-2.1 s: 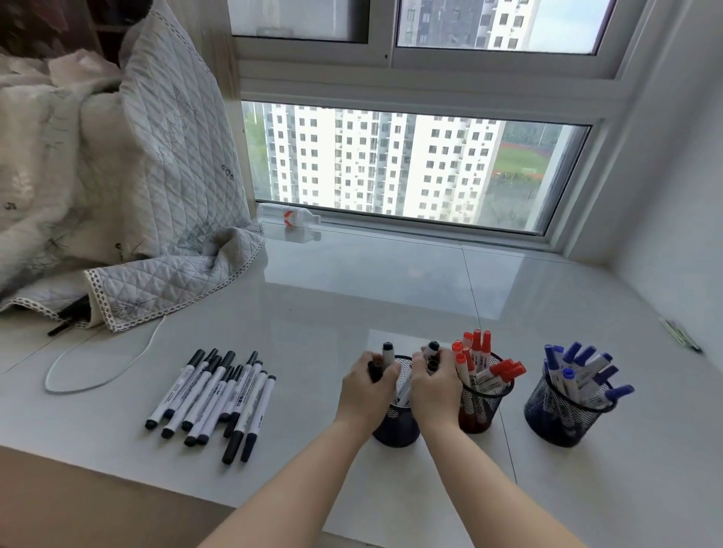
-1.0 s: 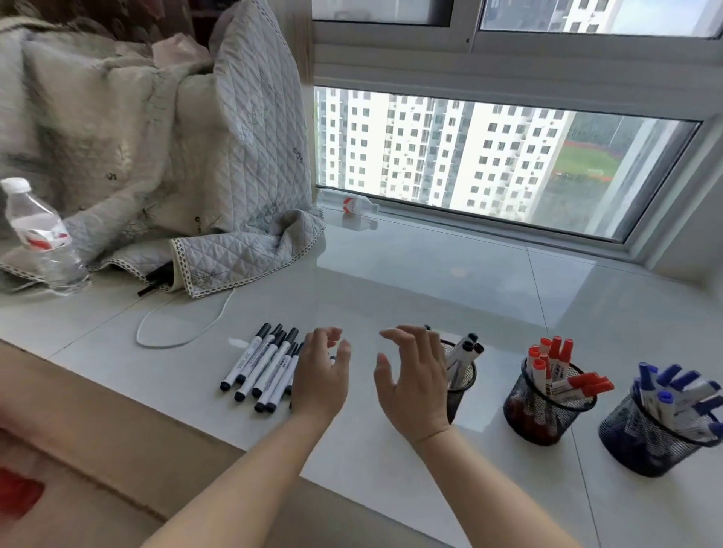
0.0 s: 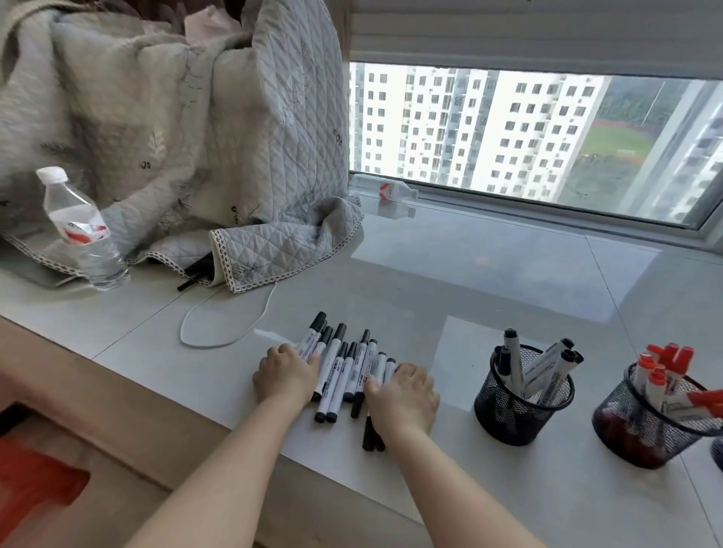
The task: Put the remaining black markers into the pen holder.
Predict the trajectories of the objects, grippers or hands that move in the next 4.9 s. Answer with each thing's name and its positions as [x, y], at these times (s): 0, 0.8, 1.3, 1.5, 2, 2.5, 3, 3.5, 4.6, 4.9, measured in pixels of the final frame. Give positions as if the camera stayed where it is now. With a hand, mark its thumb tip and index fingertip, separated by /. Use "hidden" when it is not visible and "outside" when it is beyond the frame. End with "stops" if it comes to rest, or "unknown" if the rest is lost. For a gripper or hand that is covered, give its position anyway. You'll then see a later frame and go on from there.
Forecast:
bunch of black markers: [310, 345] [283, 327] [438, 290] [462, 305] [500, 348] [514, 347] [512, 365] stops
bunch of black markers: [380, 390] [422, 388] [625, 327] [648, 346] [577, 362] [579, 359] [570, 377] stops
bunch of black markers: [333, 376] [333, 376] [333, 376] [333, 376] [333, 376] [333, 376] [333, 376] [345, 360] [333, 358] [334, 366]
bunch of black markers: [360, 368] [360, 368] [360, 368] [360, 368] [360, 368] [360, 368] [360, 368] [360, 368] [389, 359] [398, 379]
left hand: [313, 347]/[282, 349] [293, 342]/[283, 343] [455, 301]/[438, 325] [484, 307]/[482, 344] [525, 338]/[525, 323] [527, 337]/[501, 300] [526, 367]/[502, 304] [352, 363]/[337, 343] [338, 366]/[313, 356] [335, 374]/[319, 374]
right hand: [376, 372]/[401, 369] [413, 375]/[413, 381] [583, 290]/[569, 339] [631, 302]/[585, 317] [538, 349]/[541, 328] [555, 349]/[554, 324] [551, 343]/[562, 312] [415, 364]/[405, 349] [395, 369]/[398, 366] [401, 391]/[408, 389]

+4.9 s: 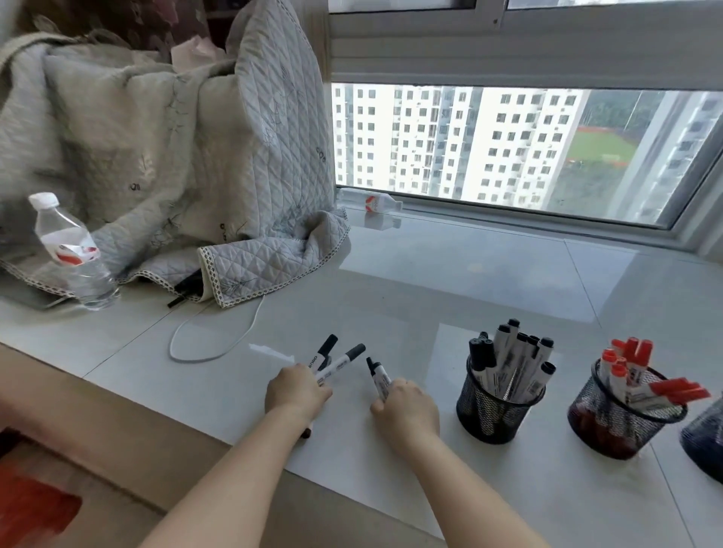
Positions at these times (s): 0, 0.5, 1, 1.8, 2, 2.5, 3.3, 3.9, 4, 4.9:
bunch of black markers: [320, 374] [380, 412] [434, 357] [476, 335] [474, 343] [478, 350] [487, 375] [498, 379] [498, 379] [525, 386]
bunch of black markers: [382, 384] [415, 426] [526, 375] [534, 322] [533, 341] [520, 342] [552, 371] [555, 374] [558, 373] [563, 391]
left hand: [321, 382]/[306, 383] [397, 403]/[395, 423] [457, 358]/[454, 362] [490, 317]/[493, 332] [486, 320]/[487, 337] [495, 335]/[493, 338] [510, 364]/[496, 376] [535, 386]/[504, 376] [528, 375]/[507, 375] [523, 408]/[512, 369]
right hand: [385, 396]/[392, 394] [395, 395]/[398, 417] [502, 344]/[508, 366] [502, 324]/[514, 342] [499, 340]/[508, 345] [513, 340]/[505, 318] [554, 380]/[545, 352] [559, 385]/[550, 357] [559, 388]/[553, 358] [556, 401]/[561, 358]

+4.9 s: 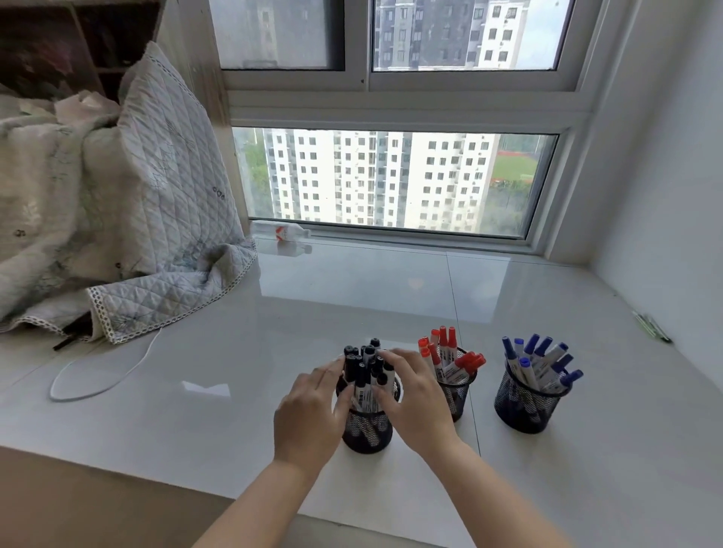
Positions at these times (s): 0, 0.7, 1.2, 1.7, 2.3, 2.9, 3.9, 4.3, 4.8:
black-capped white marker: hidden [349, 367] [347, 335] [307, 298] [268, 313] [296, 335] [348, 371] [356, 387] hidden
black-capped white marker: hidden [394, 382] [404, 345] [431, 284] [443, 336] [404, 376] [392, 379] [393, 377] hidden
left hand: [352, 391]/[344, 361] [355, 356]/[352, 346] [348, 300]/[337, 299] [265, 306]/[272, 312] [302, 326]/[299, 319] [320, 337]/[317, 339] [346, 351]/[342, 329] [356, 371]/[361, 369] [364, 400]/[364, 379]
right hand: [372, 381]/[378, 347] [389, 373]/[390, 362] [401, 318]/[414, 318] [450, 301]/[442, 305] [420, 338]/[410, 345] [398, 364]/[401, 368] [393, 376]/[388, 356] [394, 375]/[388, 355] [371, 407]/[378, 399]

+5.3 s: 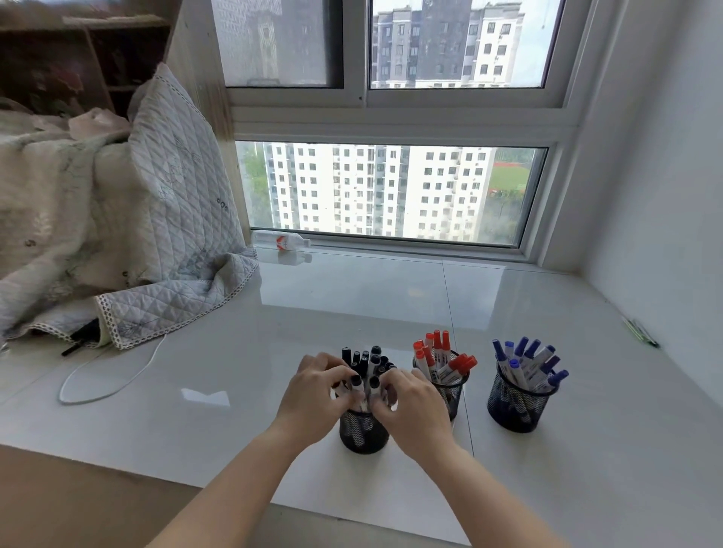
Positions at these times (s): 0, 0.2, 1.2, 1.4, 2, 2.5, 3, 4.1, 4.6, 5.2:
black-capped white marker: [357, 394] [354, 375] [301, 324] [295, 331] [317, 355] [325, 351] [343, 368] [355, 396] hidden hidden
black-capped white marker: [374, 395] [393, 369] [439, 342] [410, 356] [392, 381] [384, 386] [387, 382] [386, 383] hidden hidden
left hand: [361, 388]/[360, 376] [354, 360]/[351, 357] [318, 349]/[315, 336] [315, 346]/[317, 351] [342, 366]/[310, 335] [328, 347]/[325, 356] [354, 364]/[324, 316] [361, 405]/[363, 390] [370, 359]/[364, 341] [377, 345]/[370, 339]
right hand: [372, 388]/[377, 386] [391, 361]/[397, 365] [398, 349]/[406, 339] [389, 365]/[385, 368] [388, 378]/[397, 338] [386, 374]/[383, 370] [388, 377]/[393, 375] [387, 384]/[388, 383] [385, 363]/[388, 349] [381, 355]/[386, 356]

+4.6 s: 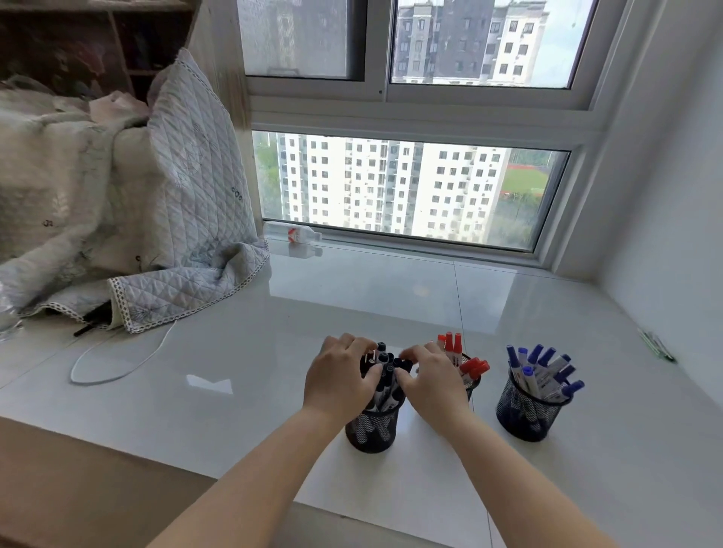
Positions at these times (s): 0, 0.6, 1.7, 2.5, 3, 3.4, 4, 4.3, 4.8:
black-capped white marker: [371, 364] [380, 364] [307, 312] [320, 327] [339, 341] [355, 355] [372, 377] [369, 386] [372, 394]
black-capped white marker: [400, 368] [398, 362] [456, 328] [422, 374] [409, 382] [400, 377] stops
left hand: [381, 358]/[376, 339] [388, 344]/[381, 338] [307, 327]/[314, 329] [337, 338]/[340, 343] [352, 344]/[354, 353] [366, 354]/[347, 340] [376, 360]/[361, 338] [361, 366]/[347, 361] [368, 391]/[372, 379]
right hand: [395, 363]/[399, 349] [392, 354]/[396, 356] [428, 339]/[432, 332] [403, 386]/[403, 384] [402, 375]/[407, 374] [403, 372]/[415, 337] [386, 379]/[384, 371] [399, 381]/[397, 378] [398, 375]/[401, 372]

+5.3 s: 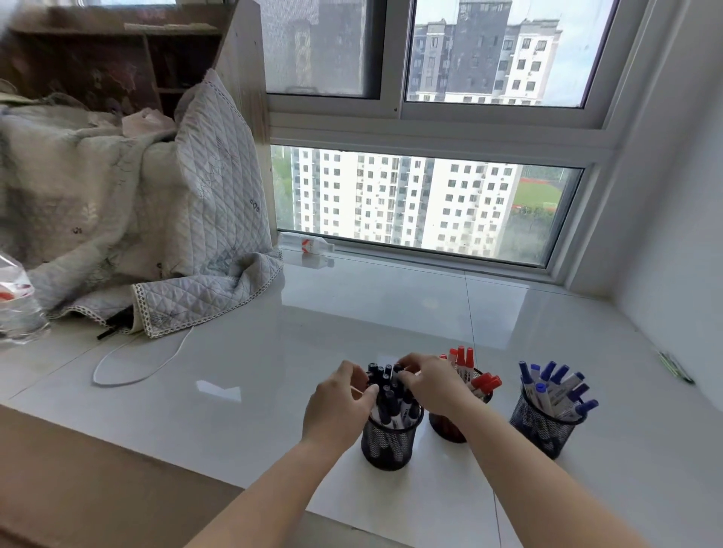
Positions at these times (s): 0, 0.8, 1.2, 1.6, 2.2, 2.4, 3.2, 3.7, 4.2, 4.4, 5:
black-capped white marker: [372, 390] [336, 350] [328, 325] [324, 326] [318, 358] [324, 361] [336, 384] [372, 392] [376, 407] stops
black-capped white marker: [399, 375] [439, 325] [472, 310] [462, 364] [438, 394] [433, 396] [419, 402] [423, 401] [423, 401] [423, 398] [409, 380]
left hand: [374, 382]/[365, 379] [316, 324]/[308, 333] [299, 347]/[303, 352] [342, 358]/[345, 353] [347, 364]/[358, 381] [352, 370]/[350, 376] [358, 391]/[350, 391] [379, 385]/[369, 380] [380, 403]/[369, 377] [382, 408]/[370, 383] [404, 441]/[362, 381]
right hand: [398, 367]/[394, 361] [473, 294]/[468, 301] [459, 329]/[460, 327] [429, 377]/[429, 380] [441, 375]/[448, 372] [431, 382]/[449, 356] [420, 391]/[418, 371] [418, 393]/[415, 374] [420, 393]/[412, 377] [417, 390]/[411, 376] [410, 377]/[396, 364]

